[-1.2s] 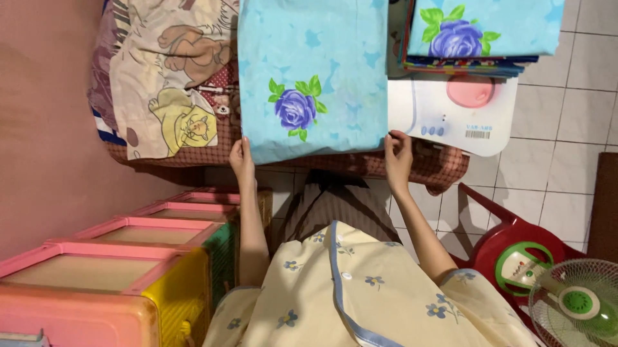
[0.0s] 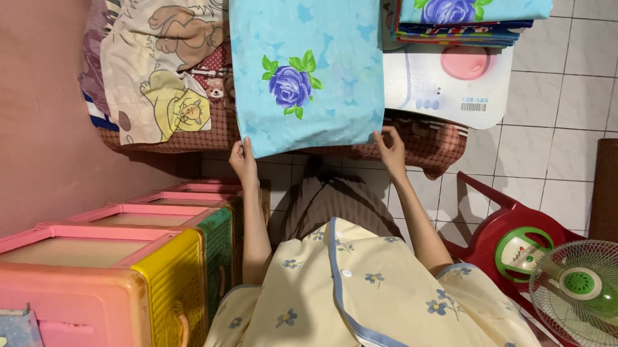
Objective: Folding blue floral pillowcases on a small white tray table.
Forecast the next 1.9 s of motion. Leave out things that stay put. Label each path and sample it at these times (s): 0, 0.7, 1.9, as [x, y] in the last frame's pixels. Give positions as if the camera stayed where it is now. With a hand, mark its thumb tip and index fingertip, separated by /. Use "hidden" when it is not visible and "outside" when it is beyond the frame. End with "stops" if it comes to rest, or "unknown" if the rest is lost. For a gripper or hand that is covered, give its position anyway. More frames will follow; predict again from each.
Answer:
light blue floral pillowcase: [307, 63] [307, 71] outside
left hand: [245, 139]/[250, 143] [242, 146]/[248, 162] outside/[211, 1]
right hand: [375, 132]/[376, 132] [371, 149]/[381, 139] [412, 11]/[402, 18]

